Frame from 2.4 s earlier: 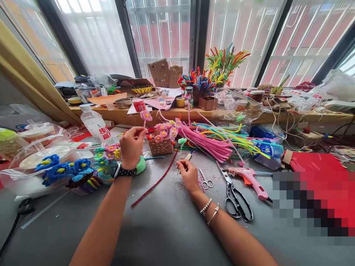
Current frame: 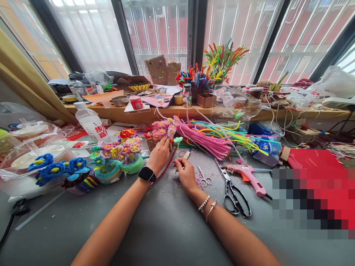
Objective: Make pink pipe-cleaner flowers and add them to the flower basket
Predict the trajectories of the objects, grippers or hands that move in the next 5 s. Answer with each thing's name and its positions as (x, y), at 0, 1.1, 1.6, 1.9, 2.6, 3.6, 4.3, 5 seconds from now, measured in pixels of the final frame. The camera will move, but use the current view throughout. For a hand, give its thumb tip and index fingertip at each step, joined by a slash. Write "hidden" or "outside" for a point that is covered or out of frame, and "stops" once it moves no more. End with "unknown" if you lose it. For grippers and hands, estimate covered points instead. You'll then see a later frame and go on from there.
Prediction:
mint green pipe-cleaner flower: (178, 140) (182, 141) (185, 140) (191, 141) (188, 139) (206, 143) (203, 142) (187, 146)
short yellow pipe-cleaner piece: hidden hidden hidden hidden hidden (183, 153) (183, 154) (186, 160)
left hand: (169, 148)/(172, 139) (173, 160)/(178, 158) (174, 153)/(178, 148) (170, 150)/(174, 146) (177, 146)/(177, 147) (181, 151)/(184, 152) (181, 152)/(182, 154) (187, 163)/(188, 165)
right hand: (177, 160)/(173, 163) (179, 159)/(174, 159) (182, 158)/(178, 158) (182, 158)/(178, 158) (182, 158)/(178, 159) (186, 155)/(185, 157) (187, 154)/(183, 160) (182, 166)/(175, 173)

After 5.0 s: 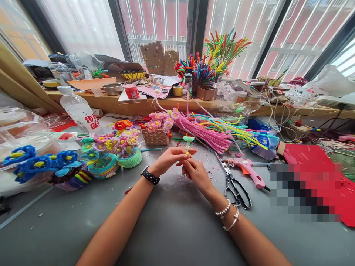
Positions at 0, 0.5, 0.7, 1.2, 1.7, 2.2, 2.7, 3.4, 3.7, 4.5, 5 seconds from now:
mint green pipe-cleaner flower: (189, 140) (189, 144) (190, 145) (182, 141) (179, 140) (179, 140) (180, 140) (182, 141) (182, 144) (188, 147) (193, 151)
short yellow pipe-cleaner piece: (188, 154) (193, 157) (192, 158) (184, 149) (185, 149) (187, 150) (188, 150) (188, 151) (189, 151) (194, 161) (195, 162)
small silver scissors: (210, 174) (210, 174) (210, 174) (204, 172) (200, 157) (194, 161) (193, 161) (195, 161) (201, 161) hidden hidden
left hand: (190, 157)/(190, 159) (193, 158)/(190, 161) (192, 159)/(189, 161) (186, 152)/(187, 151) (187, 151)/(188, 147) (187, 152)/(189, 151) (186, 152)/(189, 151) (187, 153)/(190, 152) (190, 153)/(191, 154) (194, 163)/(191, 164) (194, 165)/(192, 168)
right hand: (183, 160)/(176, 167) (196, 159)/(195, 161) (198, 161)/(198, 165) (210, 179)/(210, 180) (201, 163)/(202, 169) (188, 168)/(196, 169) (188, 168)/(196, 170) (192, 166)/(197, 174) (200, 166)/(203, 170) (197, 162)/(195, 158) (197, 164)/(194, 161)

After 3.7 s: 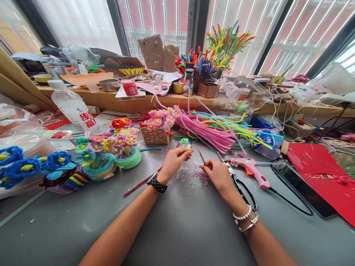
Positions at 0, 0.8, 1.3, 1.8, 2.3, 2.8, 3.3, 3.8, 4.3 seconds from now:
mint green pipe-cleaner flower: (184, 143) (190, 146) (195, 150) (194, 148) (192, 146) (191, 145) (186, 141) (183, 137) (185, 137)
short yellow pipe-cleaner piece: (191, 150) (196, 160) (197, 162) (196, 161) (198, 160) (199, 159) (196, 153) (193, 149) (195, 149)
left hand: (192, 152)/(193, 154) (196, 162)/(193, 164) (196, 165)/(194, 167) (195, 164)/(194, 165) (197, 161)/(197, 162) (196, 159)/(196, 160) (191, 154)/(192, 157) (190, 152)/(191, 153) (191, 152)/(192, 152)
right hand: (203, 165)/(205, 169) (200, 162)/(198, 158) (200, 164)/(197, 161) (200, 164)/(196, 162) (202, 162)/(200, 163) (206, 160)/(203, 157) (206, 164)/(207, 164) stops

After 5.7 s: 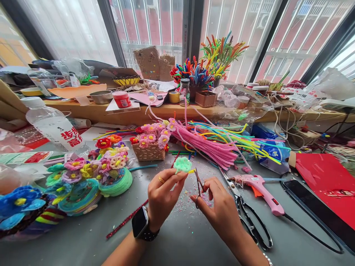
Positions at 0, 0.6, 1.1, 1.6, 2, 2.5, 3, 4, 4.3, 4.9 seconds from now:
mint green pipe-cleaner flower: (183, 165) (184, 166) (186, 166) (187, 164) (189, 164) (177, 156) (183, 158) (196, 169) stops
short yellow pipe-cleaner piece: (191, 171) (192, 171) (192, 171) (193, 172) (194, 172) (189, 166) (194, 172) (200, 185) (202, 185) (202, 182)
small silver scissors: (199, 185) (199, 185) (200, 185) (200, 184) (200, 185) (213, 182) (204, 195) stops
left hand: (182, 177)/(185, 175) (183, 177)/(186, 176) (184, 178)/(187, 176) (186, 178)/(189, 175) (187, 179)/(190, 176) (186, 173)/(187, 173) (191, 177)/(192, 176) (197, 187)/(197, 190) (198, 187)/(200, 186) (202, 190)/(200, 186)
right hand: (194, 196)/(204, 196) (196, 194)/(204, 197) (197, 193)/(205, 200) (198, 191)/(204, 196) (194, 194)/(201, 191) (209, 188)/(212, 184) (209, 184)/(207, 177) (204, 187)/(202, 191) (203, 186)/(203, 190) (205, 183)/(204, 185)

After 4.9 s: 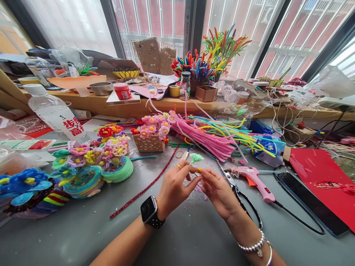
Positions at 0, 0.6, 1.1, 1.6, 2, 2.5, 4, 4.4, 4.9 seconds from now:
mint green pipe-cleaner flower: (196, 157) (198, 158) (198, 161) (197, 161) (199, 162) (201, 169) (180, 186) (183, 187) (204, 188)
short yellow pipe-cleaner piece: (200, 171) (201, 173) (199, 173) (200, 172) (205, 168) (206, 170) (193, 182) (189, 194) (185, 209)
left hand: (199, 177)/(198, 174) (199, 176)/(199, 173) (197, 175)/(198, 174) (195, 174)/(198, 174) (200, 178)/(198, 175) (203, 183)/(201, 179) (170, 193)/(163, 212) (177, 195)/(160, 211) (198, 195)/(195, 204)
right hand: (203, 171)/(201, 173) (203, 173)/(201, 175) (201, 173)/(200, 176) (207, 167)/(202, 173) (209, 168)/(207, 170) (210, 170)/(209, 170) (196, 180)/(196, 184) (187, 201)/(186, 206) (211, 187)/(200, 186)

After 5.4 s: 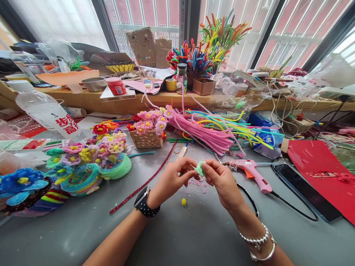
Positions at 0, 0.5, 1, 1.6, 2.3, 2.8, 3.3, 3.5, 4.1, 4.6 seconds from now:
mint green pipe-cleaner flower: (200, 168) (189, 154) (190, 157) (190, 157) (189, 159) (179, 151) (163, 145) (163, 148) (162, 154) (161, 152)
pink hot glue gun: (250, 168) (250, 168) (251, 169) (248, 168) (259, 173) stops
left hand: (200, 174)/(197, 169) (189, 160)/(188, 162) (188, 163)/(188, 163) (185, 162)/(186, 164) (185, 161)/(187, 161) (174, 154)/(176, 155) (158, 149)/(159, 149) (157, 150)/(159, 152) (153, 156)/(158, 158) (153, 155)/(158, 157)
right hand: (203, 164)/(201, 169) (266, 184)/(260, 179) (265, 185)/(260, 178) (258, 177)/(256, 173) (269, 182)/(266, 179) (265, 183)/(267, 179) (263, 182)/(265, 180) stops

